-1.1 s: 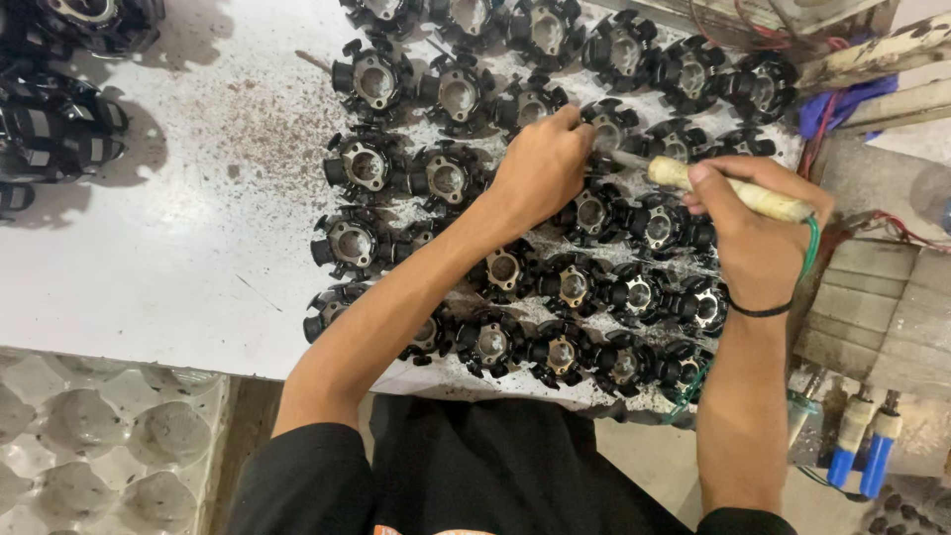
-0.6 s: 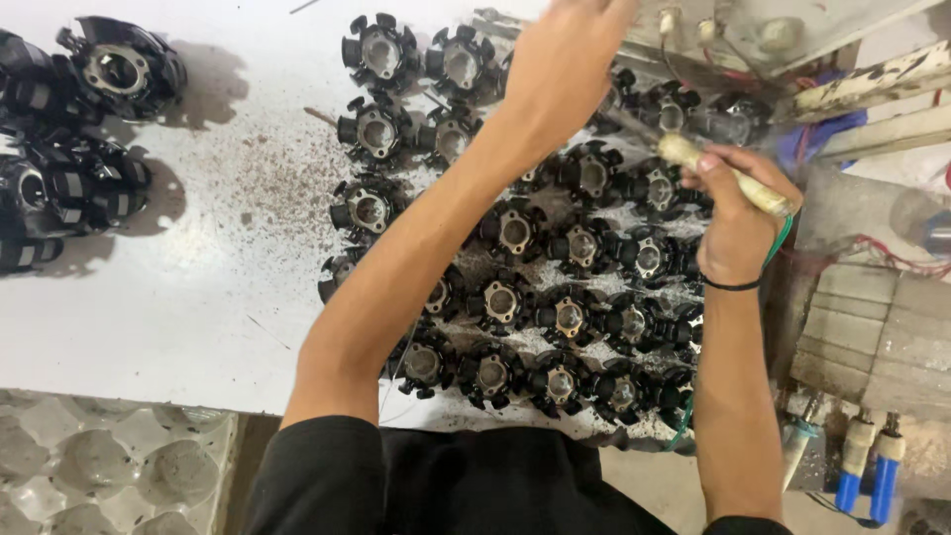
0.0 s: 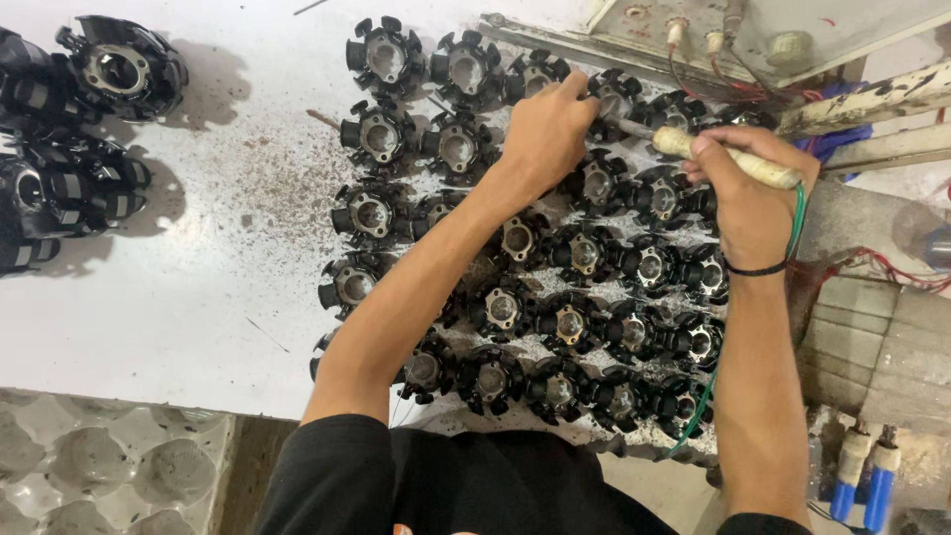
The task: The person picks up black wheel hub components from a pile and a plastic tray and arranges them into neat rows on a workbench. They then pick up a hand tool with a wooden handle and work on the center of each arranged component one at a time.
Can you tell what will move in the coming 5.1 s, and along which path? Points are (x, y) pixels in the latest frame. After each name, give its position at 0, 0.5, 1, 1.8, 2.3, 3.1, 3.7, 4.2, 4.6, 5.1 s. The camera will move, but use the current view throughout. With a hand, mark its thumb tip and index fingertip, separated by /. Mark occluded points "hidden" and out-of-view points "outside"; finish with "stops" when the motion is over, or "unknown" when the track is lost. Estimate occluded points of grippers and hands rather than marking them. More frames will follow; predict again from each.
soldering iron with cream wooden handle: (698, 149) (699, 132) (646, 145) (629, 94) (626, 206) (609, 220) (613, 189) (614, 297) (602, 301) (603, 276)
thin solder wire: (398, 398) (403, 392) (389, 394) (392, 396) (383, 398) (369, 402) hidden hidden hidden hidden
left hand: (572, 127)/(584, 116) (561, 95)/(572, 87) (494, 107)/(514, 85) (520, 96)/(524, 90) (482, 178)/(502, 160) (494, 177)/(506, 168) (501, 176)/(515, 162) (477, 256)/(498, 244) (482, 260)/(494, 248) (489, 252)/(500, 241)
right hand: (704, 142)/(703, 134) (702, 118)/(702, 117) (655, 144)/(655, 137) (625, 77)/(625, 81) (634, 204)/(634, 195) (606, 213)/(617, 210) (614, 176)/(615, 174) (620, 296)/(623, 286) (606, 296)/(608, 292) (605, 260)/(610, 258)

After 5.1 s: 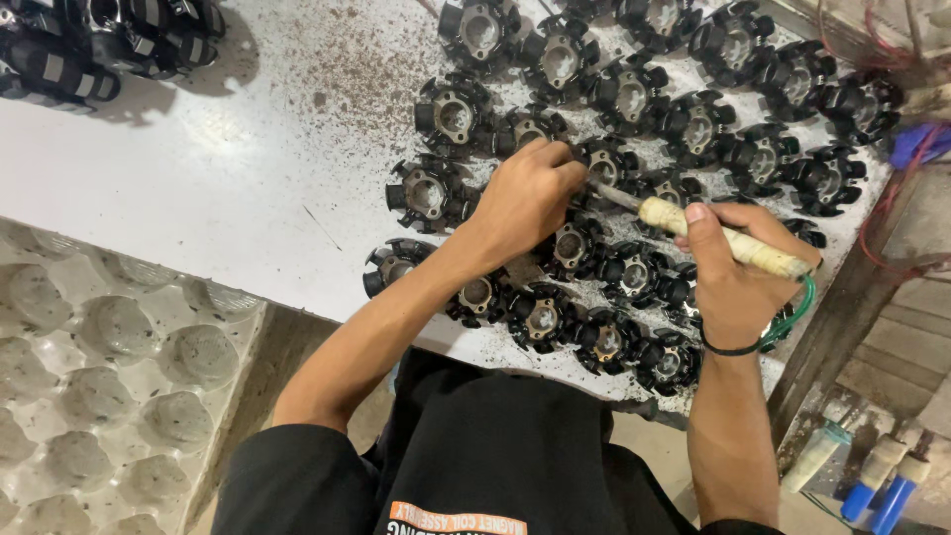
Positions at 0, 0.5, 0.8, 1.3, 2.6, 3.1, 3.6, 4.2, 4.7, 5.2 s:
soldering iron with cream wooden handle: (692, 227) (653, 340) (643, 346) (639, 348) (610, 428) (610, 428) (603, 439) (604, 384) (555, 399) (542, 407)
thin solder wire: hidden hidden (408, 305) (416, 302) (403, 342) (406, 341) (412, 341) hidden hidden hidden
left hand: (563, 187)/(579, 176) (501, 258)/(529, 234) (515, 271)/(539, 253) (530, 273)/(551, 257) (485, 350)/(512, 330) (485, 356)/(513, 331) (493, 363)/(519, 334) (410, 316)/(435, 295) (422, 334)/(445, 312) (432, 339)/(450, 320)
right hand: (701, 209)/(703, 209) (661, 345)/(673, 336) (647, 346)/(656, 336) (629, 333)/(646, 322) (612, 434)/(627, 417) (611, 427)/(625, 414) (592, 430)/(612, 415) (615, 410)/(621, 386) (553, 409)/(567, 386) (534, 407)/(550, 384)

